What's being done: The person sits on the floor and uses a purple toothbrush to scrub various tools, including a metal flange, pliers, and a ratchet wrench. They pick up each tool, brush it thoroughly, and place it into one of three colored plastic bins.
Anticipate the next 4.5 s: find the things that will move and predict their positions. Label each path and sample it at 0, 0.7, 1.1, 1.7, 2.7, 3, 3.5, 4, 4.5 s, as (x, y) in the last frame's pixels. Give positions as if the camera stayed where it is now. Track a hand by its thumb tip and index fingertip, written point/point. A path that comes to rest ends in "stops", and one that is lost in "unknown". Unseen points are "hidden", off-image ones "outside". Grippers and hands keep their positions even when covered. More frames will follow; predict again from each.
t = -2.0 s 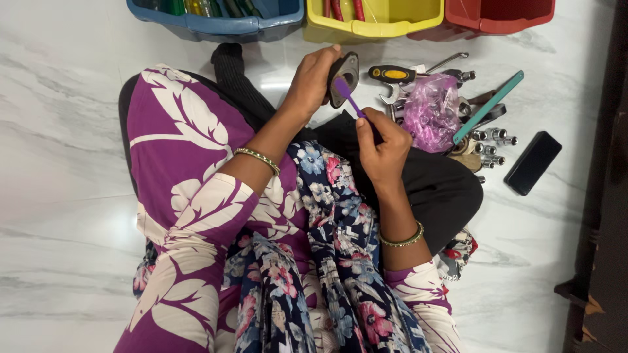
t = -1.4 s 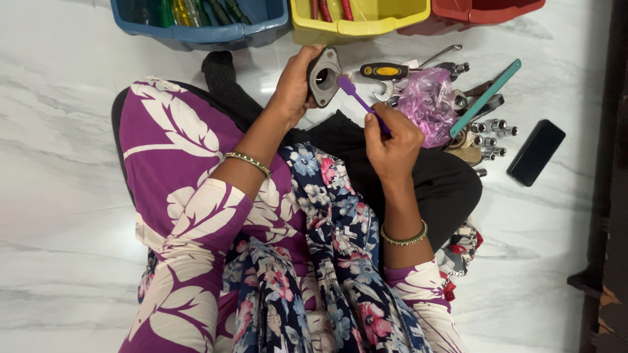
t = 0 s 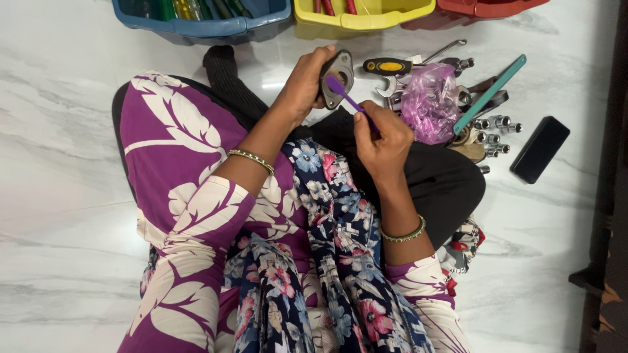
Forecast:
purple toothbrush: (353, 103) (350, 109) (365, 97) (347, 113) (347, 111) (356, 109) (371, 98) (361, 107) (367, 100)
metal flange with black rubber collar: (337, 78) (335, 76) (335, 81) (326, 70) (331, 72) (320, 66) (341, 97) (335, 75) (338, 83)
left hand: (328, 46)/(338, 69) (326, 42)/(334, 69) (330, 49)/(341, 73) (314, 40)/(329, 64) (321, 41)/(334, 66) (308, 34)/(327, 61) (340, 61)/(348, 86) (329, 47)/(335, 61) (340, 55)/(342, 64)
right hand: (361, 112)/(364, 105) (357, 116)/(360, 110) (372, 107)/(375, 100) (356, 120)/(359, 113) (354, 117)/(358, 110) (362, 116)/(365, 109) (375, 108)/(378, 101) (367, 114)/(370, 107) (373, 108)/(376, 104)

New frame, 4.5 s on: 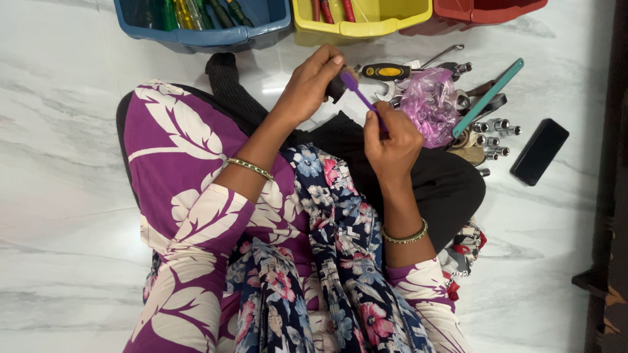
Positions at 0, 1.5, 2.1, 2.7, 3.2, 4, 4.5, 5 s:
purple toothbrush: (366, 102) (357, 111) (358, 111) (375, 99) (382, 98) (362, 108) (367, 104) (368, 104)
metal flange with black rubber collar: (338, 85) (336, 72) (339, 68) (336, 70) (337, 77) (330, 83) (338, 85) (337, 82)
left hand: (339, 57)/(341, 67) (334, 52)/(327, 35) (331, 54)/(324, 30) (333, 55)/(331, 38) (336, 59)/(342, 48) (291, 33)/(353, 71) (320, 81)/(343, 66) (325, 58)/(352, 54)

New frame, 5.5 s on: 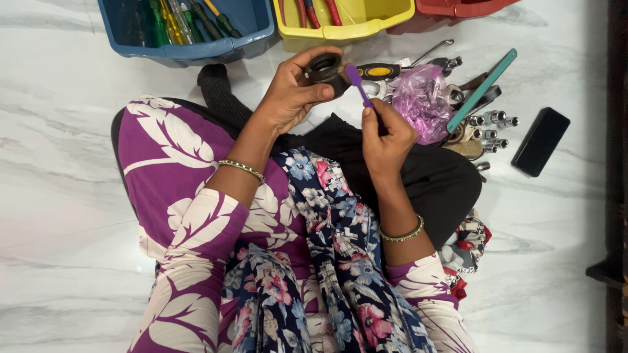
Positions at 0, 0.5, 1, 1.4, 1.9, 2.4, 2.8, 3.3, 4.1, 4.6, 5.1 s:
purple toothbrush: (365, 98) (362, 102) (358, 108) (361, 107) (358, 112) (331, 121) (345, 106) (331, 137) (342, 120) (384, 107) (486, 40)
metal flange with black rubber collar: (328, 75) (337, 74) (334, 82) (332, 81) (311, 84) (315, 91) (308, 83) (302, 80) (310, 91) (334, 84) (430, 42)
left hand: (334, 93)/(339, 51) (329, 77)/(343, 49) (331, 90)/(348, 54) (316, 65)/(346, 50) (298, 48)/(333, 49) (313, 60)/(340, 56) (307, 63)/(314, 30) (312, 67)/(300, 27) (317, 68)/(313, 35) (325, 51)/(342, 43) (431, 26)/outside
right hand: (369, 108)/(370, 101) (367, 111)/(367, 103) (364, 115)/(365, 106) (367, 114)/(368, 104) (363, 118)/(364, 112) (339, 126)/(343, 118) (350, 118)/(348, 110) (340, 133)/(330, 131) (353, 130)/(352, 116) (332, 128)/(354, 97) (418, 62)/(441, 34)

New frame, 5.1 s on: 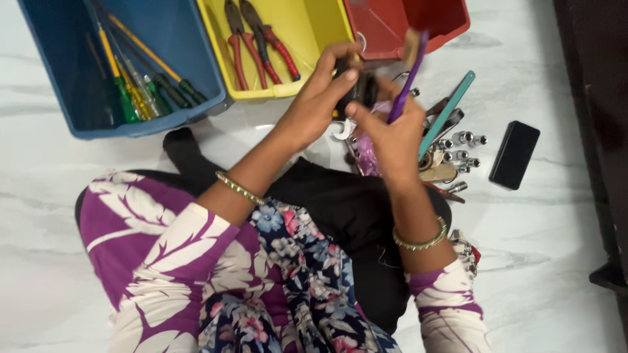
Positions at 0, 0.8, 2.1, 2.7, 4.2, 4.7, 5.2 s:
purple toothbrush: (408, 80) hidden hidden (480, 108) hidden hidden hidden
left hand: (353, 76)/(359, 48) outside outside (467, 99)/(452, 111) unknown
right hand: (348, 109)/(368, 79) outside outside (466, 112)/(468, 107) unknown

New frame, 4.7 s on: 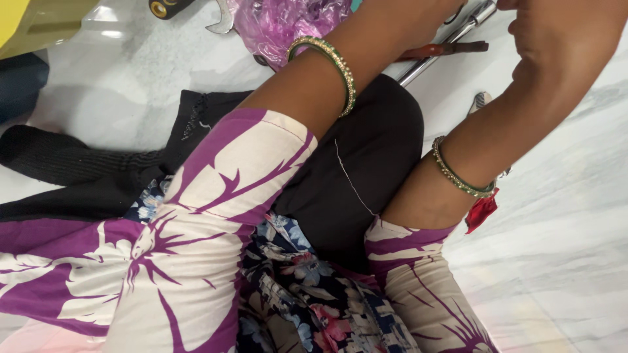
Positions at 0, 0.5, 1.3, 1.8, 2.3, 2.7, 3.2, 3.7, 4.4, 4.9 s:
purple toothbrush: hidden hidden (588, 34) (544, 69) (202, 178) (161, 210) (168, 195) (168, 184) (164, 218) (171, 188)
rusty pliers with red-brown handles: (440, 49) (448, 42) (486, 49) outside (169, 160) (144, 181) (117, 188) (137, 179) (127, 169) (142, 172)

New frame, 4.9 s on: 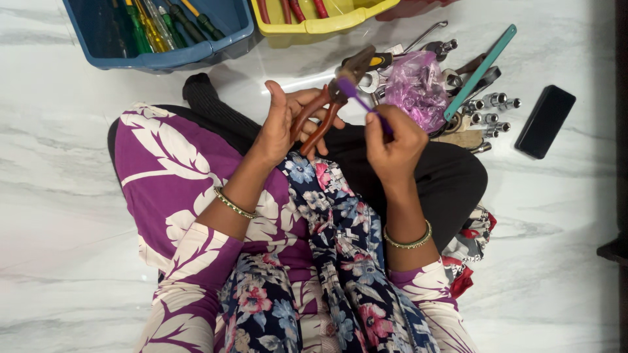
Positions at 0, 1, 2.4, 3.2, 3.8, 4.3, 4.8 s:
purple toothbrush: (366, 106) (409, 104) (369, 101) (364, 105) (375, 97) (365, 102) (348, 112)
rusty pliers with red-brown handles: (334, 96) (354, 121) (333, 92) (332, 96) (333, 90) (325, 88) (318, 94)
left hand: (265, 85)/(337, 99) (345, 121)/(353, 133) (306, 84)/(331, 101) (310, 88)/(330, 108) (322, 95)/(336, 108) (322, 120)/(340, 92) (308, 112)/(347, 96)
right hand: (372, 113)/(376, 111) (376, 112)/(382, 101) (375, 109)/(377, 100) (371, 111)/(373, 104) (379, 105)/(381, 97) (371, 108)/(372, 100) (355, 118)/(356, 111)

